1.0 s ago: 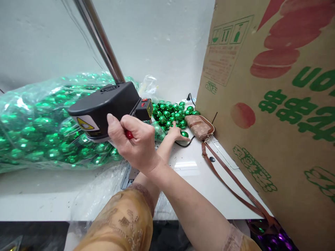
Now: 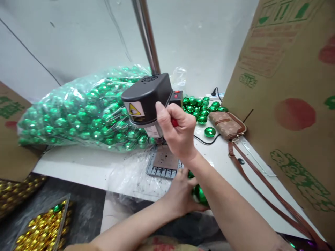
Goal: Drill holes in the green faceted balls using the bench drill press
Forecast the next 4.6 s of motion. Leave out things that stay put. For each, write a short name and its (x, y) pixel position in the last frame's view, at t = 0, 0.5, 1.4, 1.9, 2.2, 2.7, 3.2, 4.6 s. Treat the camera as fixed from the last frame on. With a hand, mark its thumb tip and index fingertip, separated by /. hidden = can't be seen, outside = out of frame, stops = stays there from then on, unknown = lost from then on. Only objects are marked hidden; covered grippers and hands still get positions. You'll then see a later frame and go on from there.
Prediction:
drill press feed lever with red knob: (174, 123) (159, 127) (155, 130) (155, 130) (156, 129) (156, 129) (159, 126) (161, 132)
green faceted ball: (200, 194) (144, 167) (137, 169) (151, 156) (158, 154) (163, 153) (165, 154) (165, 155)
green faceted ball: hidden (137, 170) (130, 176) stops
green faceted ball: (192, 174) (137, 156) (141, 155) stops
left hand: (199, 213)/(196, 181) (145, 175)/(144, 159) (143, 172)/(135, 159) (151, 154)/(150, 148) (158, 154)/(156, 146) (165, 156)/(162, 146) (170, 158)/(165, 147) (170, 159)/(166, 148)
right hand: (156, 106)/(172, 127) (158, 110)/(169, 131) (158, 107)/(168, 130) (156, 108)/(169, 129) (157, 108)/(169, 128) (157, 107)/(170, 127) (159, 94)/(168, 117) (161, 139)/(178, 155)

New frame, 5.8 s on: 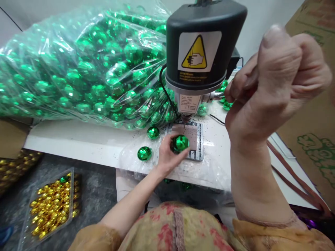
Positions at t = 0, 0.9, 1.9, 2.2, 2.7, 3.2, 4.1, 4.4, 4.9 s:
drill press feed lever with red knob: (228, 94) (228, 97) (235, 92) (235, 87) (225, 95) (223, 99) (221, 101) (226, 94) (228, 93)
green faceted ball: (144, 153) (150, 154) (180, 132) (183, 132) (183, 133) (184, 133) (183, 133) (183, 133) (181, 190)
left hand: (189, 150)/(180, 138) (155, 158)/(151, 145) (185, 136)/(180, 125) (189, 137)/(183, 125) (188, 138)/(183, 126) (188, 138)/(184, 126) (187, 138)/(183, 126) (188, 137)/(182, 126) (182, 200)/(189, 193)

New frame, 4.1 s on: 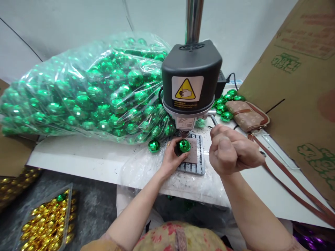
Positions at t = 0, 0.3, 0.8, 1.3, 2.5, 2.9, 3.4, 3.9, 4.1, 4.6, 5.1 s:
drill press feed lever with red knob: (214, 121) (217, 118) (218, 118) (220, 117) (220, 117) (218, 120) (216, 121) (216, 121) (215, 122) (220, 114) (229, 109)
green faceted ball: (184, 146) (184, 146) (185, 209) hidden hidden hidden hidden hidden hidden hidden hidden
green faceted ball: (154, 146) (154, 146) (154, 146) (157, 148) (185, 147) (185, 146) (185, 147) (185, 147) (184, 147) (188, 209) hidden
left hand: (188, 151)/(183, 140) (189, 151)/(182, 139) (186, 221)/(193, 212) (162, 148)/(157, 141) (189, 152)/(183, 139) (189, 152)/(183, 139) (188, 152)/(183, 139) (189, 152)/(183, 139) (189, 152)/(183, 139) (190, 212)/(187, 197) unknown
right hand: (216, 140)/(227, 158) (230, 112)/(232, 142) (247, 78)/(243, 117) (249, 79)/(239, 117) (244, 73)/(246, 116) (238, 109)/(239, 141) (225, 130)/(233, 151) (219, 137)/(229, 155) (218, 137)/(228, 157) (245, 72)/(240, 113) (247, 70)/(240, 113)

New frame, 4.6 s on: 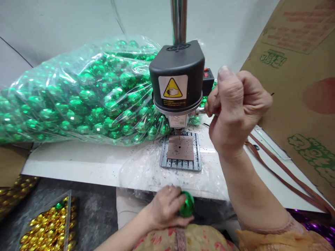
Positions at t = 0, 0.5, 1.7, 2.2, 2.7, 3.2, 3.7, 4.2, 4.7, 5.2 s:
drill press feed lever with red knob: (207, 110) (214, 105) (216, 98) (230, 95) (230, 97) (228, 98) (237, 97) (230, 104) (208, 113) (206, 113)
green faceted ball: hidden hidden hidden hidden hidden (223, 116) (209, 171) (158, 154) (159, 159) (171, 145)
green faceted ball: hidden hidden hidden hidden hidden hidden hidden (153, 158) (142, 169) (142, 169)
right hand: (224, 69)/(224, 108) (226, 67)/(224, 108) (199, 70)/(221, 103) (224, 63)/(227, 104) (223, 63)/(224, 105) (223, 65)/(216, 106) (224, 70)/(228, 106) (226, 73)/(223, 109) (229, 73)/(226, 108) (229, 71)/(226, 106)

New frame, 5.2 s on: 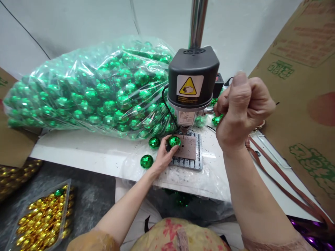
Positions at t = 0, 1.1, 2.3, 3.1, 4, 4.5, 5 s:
drill press feed lever with red knob: (215, 110) (217, 110) (211, 114) (212, 116) (216, 114) (216, 113) (218, 111)
green faceted ball: (174, 143) (184, 143) (184, 143) (183, 143) (176, 199) hidden hidden
green faceted ball: (147, 162) (147, 162) (147, 162) (147, 162) (147, 162) (150, 159) (177, 141)
left hand: (177, 145)/(172, 135) (186, 147)/(183, 136) (186, 148)/(184, 136) (186, 148)/(183, 137) (175, 216)/(181, 205) (154, 161)/(152, 150) (177, 141)/(174, 134)
right hand: (240, 74)/(233, 106) (239, 69)/(237, 103) (222, 116)/(230, 139) (213, 130)/(223, 148) (235, 74)/(235, 108) (236, 77)/(235, 110) (237, 77)/(234, 111)

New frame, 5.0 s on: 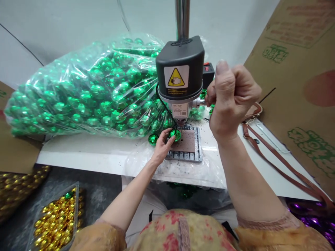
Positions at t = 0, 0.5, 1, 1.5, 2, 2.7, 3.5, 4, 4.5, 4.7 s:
drill press feed lever with red knob: (207, 100) (207, 100) (208, 93) (207, 94) (208, 95) (204, 103) (203, 106) (204, 108) (205, 102) (205, 103)
green faceted ball: (175, 136) (180, 135) (181, 135) (180, 135) (182, 136) (182, 136) (182, 137) (182, 137) (178, 143) (190, 190)
left hand: (175, 136)/(172, 129) (182, 138)/(177, 129) (186, 139)/(180, 130) (182, 136)/(178, 128) (187, 140)/(181, 131) (187, 140)/(181, 131) (187, 140)/(181, 131) (187, 140)/(181, 131) (185, 149)/(177, 139) (191, 199)/(193, 189)
right hand: (221, 63)/(222, 98) (223, 59)/(224, 96) (219, 34)/(218, 69) (221, 30)/(218, 65) (218, 33)/(221, 69) (215, 94)/(215, 123) (209, 115)/(219, 133) (205, 122)/(218, 138) (220, 67)/(221, 103) (220, 71)/(222, 103)

